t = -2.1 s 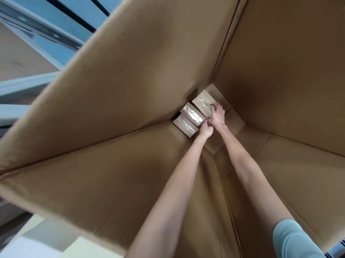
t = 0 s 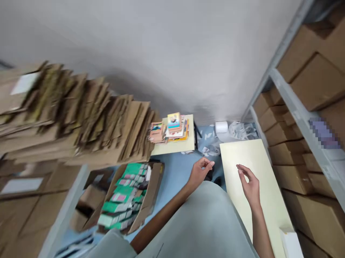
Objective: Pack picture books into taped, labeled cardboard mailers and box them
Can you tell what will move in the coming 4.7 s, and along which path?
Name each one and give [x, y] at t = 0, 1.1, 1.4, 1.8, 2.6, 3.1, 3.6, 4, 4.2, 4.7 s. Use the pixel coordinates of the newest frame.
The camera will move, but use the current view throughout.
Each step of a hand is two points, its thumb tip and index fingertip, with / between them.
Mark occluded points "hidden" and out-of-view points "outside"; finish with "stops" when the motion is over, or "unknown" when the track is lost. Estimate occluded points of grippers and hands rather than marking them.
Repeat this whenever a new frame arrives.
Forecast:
small blue and yellow picture book: [174, 120] [164, 118] [167, 120] [177, 123] [267, 194] [312, 225] [301, 197] [290, 188] [289, 185] [288, 197]
left hand: [214, 161]/[210, 167] [164, 129]/[165, 126] [166, 130]/[169, 127] [176, 127]/[180, 124] [252, 184]/[246, 183] [288, 205]/[274, 200] [280, 184]/[267, 182] [265, 178]/[265, 176] [268, 187]/[263, 185] [276, 187]/[263, 185]
right hand: [240, 170]/[237, 167] [174, 124]/[174, 123] [177, 127]/[178, 127] [186, 130]/[188, 132] [258, 202]/[253, 201] [298, 230]/[284, 223] [285, 205]/[275, 203] [270, 191]/[263, 191] [261, 185]/[257, 182] [273, 200]/[268, 201]

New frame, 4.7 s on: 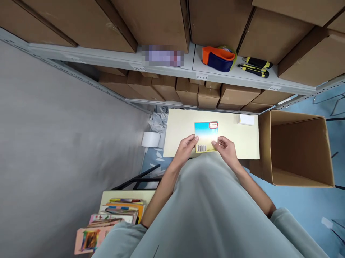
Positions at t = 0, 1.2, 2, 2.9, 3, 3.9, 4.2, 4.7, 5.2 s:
small blue and yellow picture book: [206, 137] [213, 127] [211, 124] [207, 130] [210, 129] [211, 133] [214, 134] [211, 130] [211, 132]
left hand: [200, 137]/[200, 143] [206, 133]/[204, 132] [212, 138]/[213, 137] [205, 136]/[202, 134] [208, 137]/[206, 135] [205, 135]/[203, 134] [201, 134]/[204, 137] [203, 130]/[203, 127] [204, 130]/[202, 133]
right hand: [212, 141]/[213, 141] [219, 131]/[215, 132] [212, 132]/[210, 132] [217, 135]/[217, 130] [214, 137]/[212, 132] [218, 134]/[215, 133] [222, 134]/[218, 133] [219, 130]/[219, 124] [223, 128]/[219, 136]

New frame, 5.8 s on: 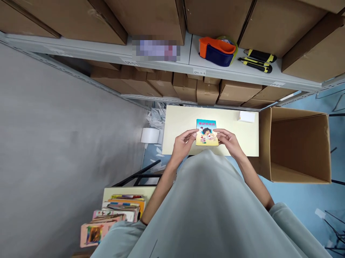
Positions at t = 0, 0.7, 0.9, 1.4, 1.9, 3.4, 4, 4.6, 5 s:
small blue and yellow picture book: [206, 133] [203, 133] [202, 133] [202, 133] [203, 132] [193, 136] [199, 126] [190, 121] [177, 118]
left hand: [197, 133]/[199, 131] [192, 137]/[194, 133] [192, 137]/[194, 133] [193, 137]/[194, 133] [197, 138]/[191, 130] [201, 139]/[205, 132] [190, 132]/[191, 131] [178, 130]/[179, 123] [167, 126]/[168, 123]
right hand: [217, 135]/[213, 132] [211, 136]/[208, 132] [211, 137]/[208, 132] [210, 137]/[208, 133] [208, 135]/[211, 127] [191, 149]/[191, 145] [205, 129]/[203, 131] [192, 129]/[192, 126] [178, 124]/[180, 124]

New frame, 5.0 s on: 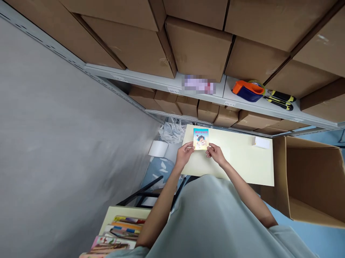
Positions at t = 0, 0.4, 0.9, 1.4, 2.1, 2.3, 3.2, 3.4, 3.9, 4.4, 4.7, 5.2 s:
small blue and yellow picture book: [201, 139] [193, 135] [193, 134] [193, 134] [193, 134] [193, 134] [193, 134] [193, 134] [193, 134] [193, 134] [192, 134] [205, 139]
translucent white foam wrapping sheet: [197, 157] [197, 157] [197, 157] [205, 156] [238, 159] [249, 160] [234, 161] [229, 160] [223, 158] stops
left hand: [194, 147]/[194, 143] [188, 141]/[187, 138] [179, 153]/[179, 151] [180, 156]/[180, 157] [198, 157]/[198, 158] [207, 159]/[207, 159] [215, 162]/[216, 163] [215, 163]/[216, 163] [188, 159]/[187, 158] [187, 150]/[187, 149] [188, 139]/[187, 137] [202, 142]/[200, 144]
right hand: [205, 146]/[205, 146] [196, 141]/[195, 140] [223, 154]/[225, 154] [229, 162]/[228, 163] [254, 162]/[254, 164] [264, 165]/[264, 166] [261, 164]/[261, 165] [242, 161]/[241, 161] [207, 162]/[207, 161] [203, 154]/[203, 153] [194, 146]/[192, 141] [208, 142]/[208, 140]

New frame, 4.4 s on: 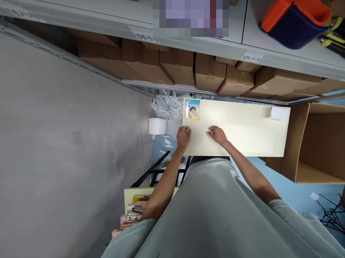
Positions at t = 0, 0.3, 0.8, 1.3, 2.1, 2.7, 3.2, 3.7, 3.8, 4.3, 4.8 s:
small blue and yellow picture book: [192, 110] [192, 109] [210, 116] [259, 139] [264, 138] [264, 138] [267, 137] [269, 137] [269, 137] [263, 136] [255, 136]
translucent white foam wrapping sheet: [229, 135] [230, 136] [230, 136] [230, 136] [230, 136] [233, 137] [233, 134] [236, 135] [236, 135] [229, 135] [222, 135]
left hand: [189, 129]/[189, 128] [187, 116]/[186, 114] [206, 119]/[205, 122] [254, 143]/[253, 144] [260, 140]/[257, 141] [260, 140]/[258, 140] [263, 142]/[261, 140] [267, 142]/[268, 137] [269, 141]/[270, 139] [260, 137]/[259, 139] [249, 135]/[248, 135]
right hand: [209, 132]/[209, 131] [196, 125]/[194, 118] [214, 119]/[213, 115] [262, 142]/[261, 140] [268, 140]/[267, 139] [271, 138]/[270, 139] [271, 138]/[271, 139] [273, 138]/[273, 139] [273, 138]/[272, 139] [261, 143]/[260, 139] [259, 136]/[260, 136]

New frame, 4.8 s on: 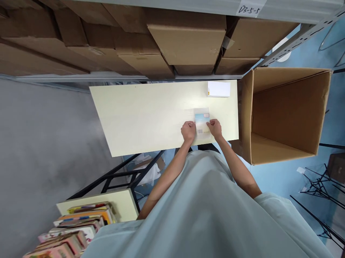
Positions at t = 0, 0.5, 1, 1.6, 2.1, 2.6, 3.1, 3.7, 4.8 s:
small blue and yellow picture book: [202, 123] [201, 123] [190, 123] [186, 125] [189, 126] [198, 123] [183, 125] [183, 123] [178, 133]
translucent white foam wrapping sheet: [159, 129] [159, 129] [151, 128] [149, 130] [150, 131] [153, 130] [147, 130] [142, 131] [132, 137]
left hand: [193, 123]/[194, 123] [193, 124]/[196, 122] [187, 123]/[189, 123] [178, 128]/[181, 124] [182, 128]/[184, 125] [200, 126]/[199, 123] [180, 127]/[180, 127] [180, 128]/[181, 125] outside
right hand: [207, 123]/[210, 122] [206, 124]/[210, 123] [189, 129]/[190, 126] [191, 127]/[193, 127] [192, 126]/[199, 131] [203, 125]/[204, 129] [194, 128]/[194, 124] [189, 123]/[193, 124] outside

